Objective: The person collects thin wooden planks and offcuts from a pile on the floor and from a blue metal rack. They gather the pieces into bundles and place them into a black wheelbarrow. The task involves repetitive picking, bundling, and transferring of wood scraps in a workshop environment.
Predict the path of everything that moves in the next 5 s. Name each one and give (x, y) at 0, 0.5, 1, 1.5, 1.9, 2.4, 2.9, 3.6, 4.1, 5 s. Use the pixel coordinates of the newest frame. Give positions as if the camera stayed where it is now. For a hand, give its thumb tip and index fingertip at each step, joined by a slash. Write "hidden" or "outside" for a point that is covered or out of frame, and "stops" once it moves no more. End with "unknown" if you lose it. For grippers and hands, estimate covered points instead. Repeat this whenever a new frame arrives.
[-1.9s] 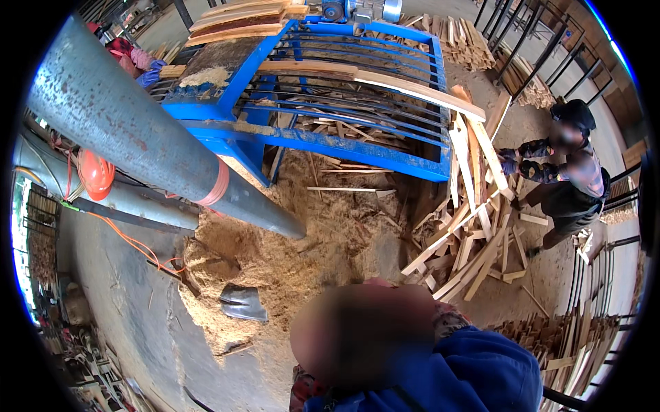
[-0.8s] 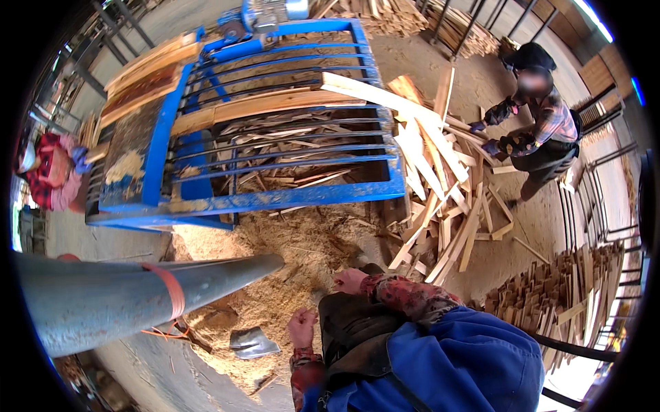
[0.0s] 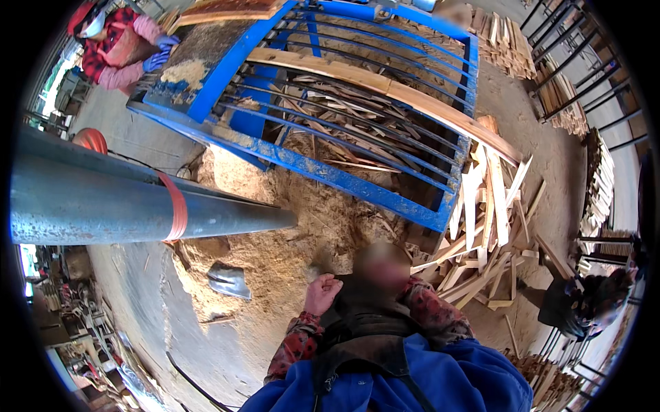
left hand: (340, 284)/(333, 277) (303, 285)/(300, 280) (282, 286)/(283, 286) (290, 307)/(293, 310) (288, 303)/(290, 306) (286, 301)/(288, 305) (294, 306)/(298, 308) (319, 291)/(321, 294) (297, 273)/(299, 275) (315, 220)/(314, 221)
right hand: (366, 271)/(369, 268) (345, 282)/(352, 279) (330, 287)/(336, 282) (326, 286)/(333, 282) (326, 286)/(332, 281) (327, 286)/(335, 282) (337, 276)/(342, 272) (355, 273)/(361, 269) (338, 272)/(343, 269) (348, 208)/(356, 205)

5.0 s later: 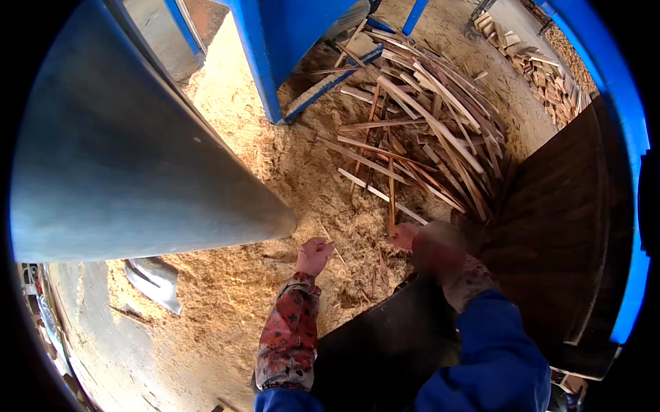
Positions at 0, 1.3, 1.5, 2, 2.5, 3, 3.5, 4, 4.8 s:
long thin wooden strip: hidden (444, 161) (391, 182) (355, 207) stops
tapered wooden strip: (379, 124) (379, 124) (379, 124) (380, 123) (390, 174) (395, 200) stops
pale flat wooden slat: hidden hidden hidden hidden hidden (440, 164) (440, 164) (443, 164) (395, 183)
left hand: (332, 244)/(326, 243) (358, 238)/(350, 238) (357, 237)/(352, 237) (359, 244)/(353, 241) (365, 237)/(358, 235) (363, 232)/(354, 226) stops
right hand: (387, 240)/(402, 240) (451, 183)/(457, 181) (409, 211)/(417, 203) (406, 121)/(416, 100) (412, 210)/(416, 204) (447, 183)/(457, 175) (468, 185)/(481, 175) (455, 173)/(470, 155) (419, 203)/(425, 192)

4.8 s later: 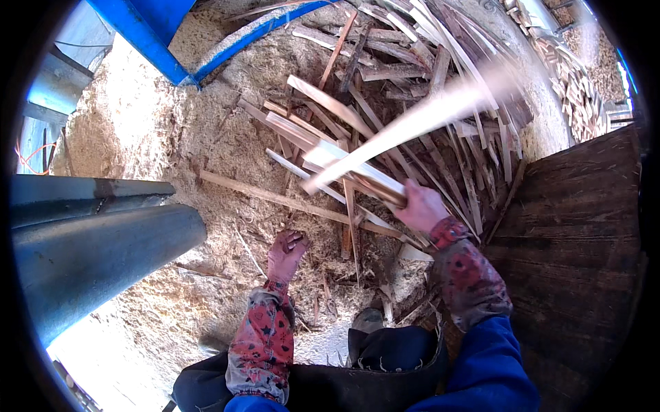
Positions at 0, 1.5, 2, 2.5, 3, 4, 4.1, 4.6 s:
bundle of thin wooden strips: (340, 170) (352, 179) (348, 192) (336, 200) (329, 210) (351, 331) (350, 330) outside
pale flat wooden slat: (361, 175) (351, 185) hidden hidden hidden hidden hidden hidden
left hand: (306, 241)/(296, 232) (315, 227)/(311, 219) (347, 223)/(336, 218) (334, 229)/(327, 227) (324, 230)/(324, 217) (309, 322)/(330, 310) (311, 329)/(331, 316) outside/(344, 411)
right hand: (395, 209)/(407, 192) (412, 159)/(423, 150) (384, 180)/(387, 182) (352, 218)/(360, 203) (331, 252)/(338, 221) (327, 344)/(337, 317) (332, 350)/(341, 324) outside

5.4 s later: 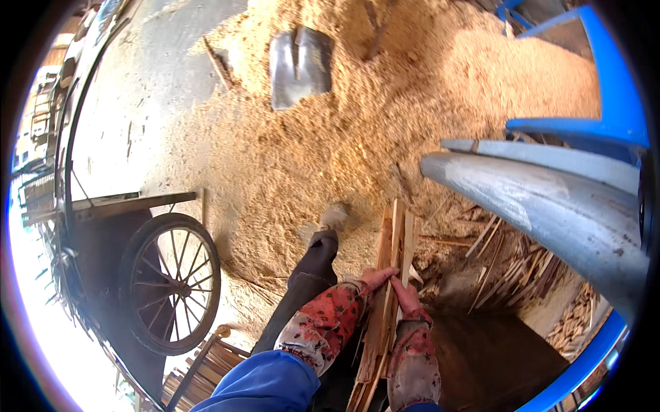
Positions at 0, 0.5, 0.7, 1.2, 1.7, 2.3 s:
bundle of thin wooden strips: (388, 301) (383, 266) (393, 236) (447, 259) (410, 298) hidden
left hand: (397, 269)/(389, 278) (390, 257)/(387, 257) (401, 238)/(398, 233) (465, 316)/(444, 243) outside/(400, 288) unknown
right hand: (395, 277)/(392, 276) (390, 271)/(402, 257) (399, 261)/(412, 238) (450, 332)/(470, 266) outside/(436, 343) unknown

